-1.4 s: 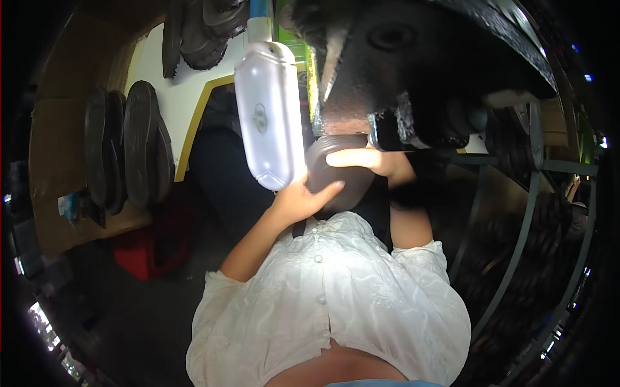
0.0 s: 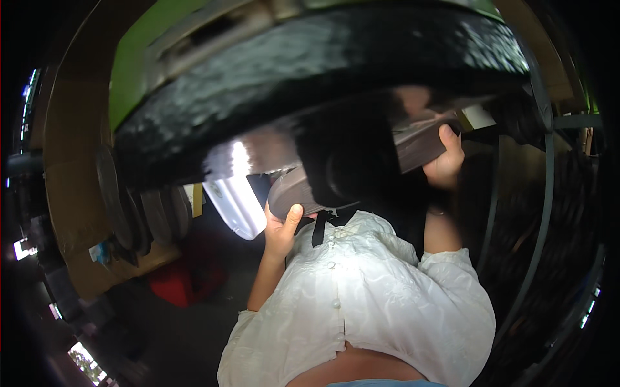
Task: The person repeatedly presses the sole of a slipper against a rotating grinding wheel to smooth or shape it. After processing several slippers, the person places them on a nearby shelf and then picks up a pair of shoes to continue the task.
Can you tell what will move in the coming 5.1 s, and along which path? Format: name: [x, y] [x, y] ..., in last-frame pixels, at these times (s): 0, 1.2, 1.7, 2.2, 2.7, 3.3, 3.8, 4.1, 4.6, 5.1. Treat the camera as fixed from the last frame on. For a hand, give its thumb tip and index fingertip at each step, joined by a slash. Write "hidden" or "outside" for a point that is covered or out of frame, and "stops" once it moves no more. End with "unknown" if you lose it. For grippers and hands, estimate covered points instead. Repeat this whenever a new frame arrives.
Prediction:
dark brown slipper sole: [373, 166] [337, 185] [380, 170] [377, 171] [344, 183] [273, 172] [251, 186] [149, 177] [151, 184] [151, 184]
dark brown slipper sole: [158, 88] [158, 88] [158, 88] [158, 88] [158, 88] [158, 88] [158, 88] [158, 88] [154, 82] [275, 149]
left hand: [298, 204]/[298, 188] [336, 203]/[332, 198] [315, 179]/[320, 180] [344, 183]/[346, 181] [336, 193]/[324, 176] [295, 184]/[276, 166] [255, 210]/[243, 172] [158, 188]/[117, 185] [169, 108]/[157, 104] [335, 213]/[319, 195]
right hand: [444, 129]/[432, 101] [334, 182]/[335, 126] [451, 153]/[429, 122] [404, 182]/[405, 143] [341, 201]/[355, 160] [326, 193]/[313, 175] [325, 166]/[325, 161] [353, 151]/[354, 156] [351, 156]/[352, 157] [320, 181]/[311, 175]

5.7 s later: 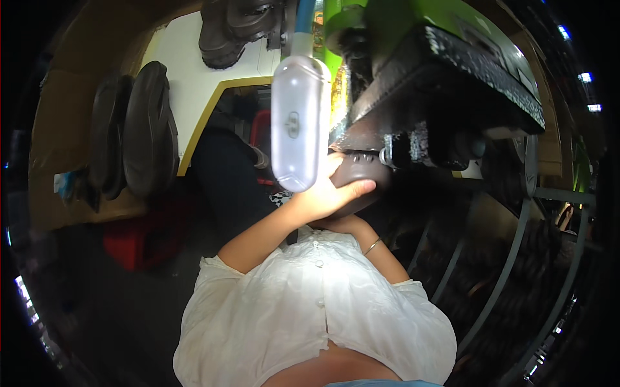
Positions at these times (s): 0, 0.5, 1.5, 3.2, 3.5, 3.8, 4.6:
dark brown slipper sole: [356, 184] [344, 193] [336, 179] [330, 183] [348, 191] [375, 196] [361, 176]
left hand: [368, 191]/[360, 166] [339, 177]/[335, 164] [262, 186]/[265, 170] [319, 172]/[312, 156] [358, 167]/[357, 151] [335, 178]/[334, 166] [291, 186]/[289, 165]
right hand: [312, 220]/[308, 207] [338, 230]/[334, 215] [422, 191]/[417, 164] [347, 173]/[341, 151] [354, 187]/[345, 154] [421, 215]/[416, 195] [470, 163]/[460, 125]

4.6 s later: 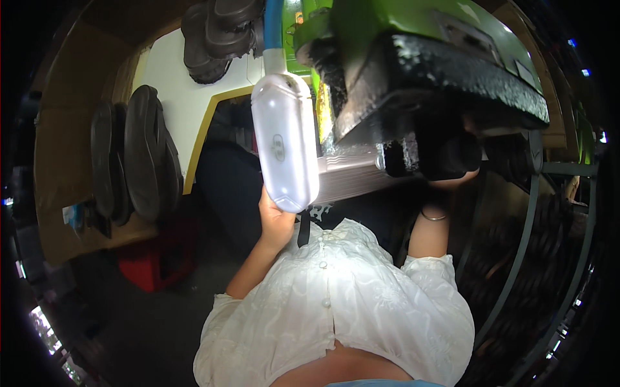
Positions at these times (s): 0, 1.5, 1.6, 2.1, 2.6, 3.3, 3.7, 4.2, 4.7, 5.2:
dark brown slipper sole: [363, 174] [409, 174] [411, 174] [377, 172] [324, 181] [305, 199] [318, 197] [308, 216] [283, 184] [160, 167]
left hand: [295, 193]/[290, 172] [342, 185]/[329, 168] [347, 175]/[333, 160] [312, 179]/[302, 169] [254, 190]/[248, 184] [252, 223]/[250, 214] [311, 213]/[292, 193] [308, 212]/[288, 205] [293, 211]/[266, 165] [166, 195]/[141, 150]
right hand: [472, 147]/[458, 110] [508, 168]/[489, 138] [509, 164]/[491, 135] [489, 158]/[470, 129] [415, 166]/[400, 144] [341, 180]/[332, 163] [357, 180]/[336, 159] [341, 177]/[334, 154] [337, 150]/[329, 138] [339, 167]/[325, 159]

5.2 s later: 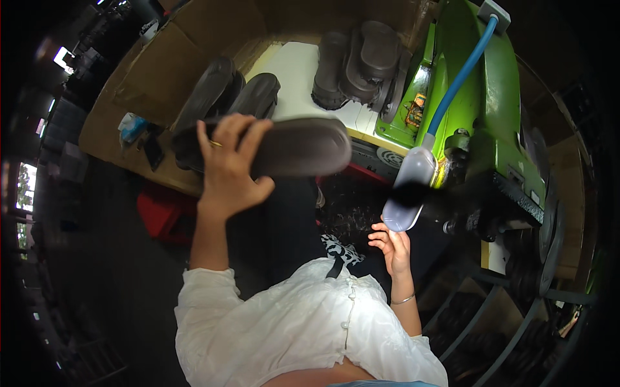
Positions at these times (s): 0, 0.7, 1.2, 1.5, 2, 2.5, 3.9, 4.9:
dark brown slipper sole: [266, 148] [245, 126] [240, 119] stops
dark brown slipper sole: [330, 66] [330, 66] [332, 63] [313, 62] [338, 228] [412, 242] [389, 233] [389, 242]
left hand: [260, 172]/[270, 125] [243, 137]/[238, 98] [340, 103]/[325, 79] [321, 77]/[303, 58] [328, 247]/[333, 190] [422, 252]/[424, 234] [339, 224]/[343, 211] [376, 259]/[378, 240]
right hand: [392, 229]/[383, 217] [391, 227]/[386, 221] [395, 227]/[389, 222] [405, 236]/[400, 232] [370, 265]/[378, 237] [359, 270]/[361, 257] [470, 262]/[467, 237] [399, 229]/[405, 223]

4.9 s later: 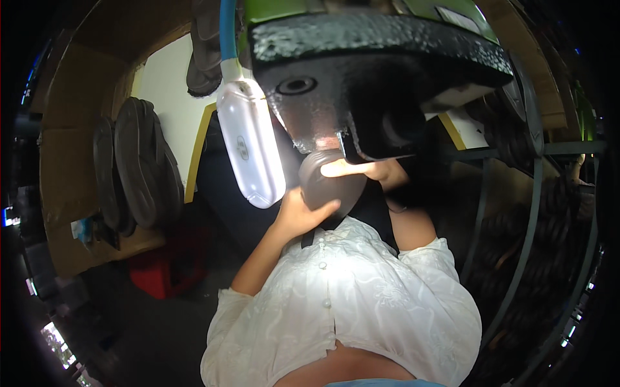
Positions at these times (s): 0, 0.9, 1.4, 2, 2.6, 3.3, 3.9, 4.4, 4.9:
dark brown slipper sole: [331, 186] [369, 173] [356, 171] [304, 190] [335, 187] [366, 188] [387, 167] [372, 171] [283, 173]
left hand: [335, 205]/[328, 184] [319, 189]/[315, 168] [287, 195]/[292, 189] [230, 215]/[233, 204] [329, 207]/[326, 191] [308, 175]/[314, 169] [337, 181]/[331, 168] [332, 186]/[329, 175] [293, 180]/[269, 165]
right hand: [329, 170]/[333, 158] [448, 164]/[440, 140] [434, 155]/[433, 123] [373, 170]/[361, 136] [334, 178]/[346, 128] [393, 201]/[404, 161] [482, 132]/[466, 113] [468, 118]/[454, 107] [342, 201]/[337, 180]

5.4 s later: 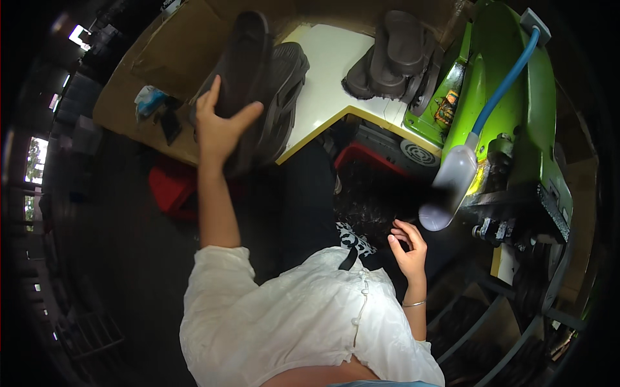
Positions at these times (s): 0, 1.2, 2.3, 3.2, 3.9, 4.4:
dark brown slipper sole: [242, 87] [220, 78] hidden [236, 80] stops
dark brown slipper sole: [405, 41] [405, 41] [364, 191] [428, 243] [442, 242] [408, 225]
left hand: [256, 107]/[218, 78] [225, 93]/[214, 67] [268, 131]/[275, 116] [429, 240]/[432, 227] [401, 236]/[406, 217] [344, 213]/[350, 200]
right hand: [392, 238]/[397, 223] [399, 239]/[401, 231] [365, 235]/[396, 205] [376, 276]/[380, 262] [515, 262]/[520, 244] [476, 257]/[475, 232]

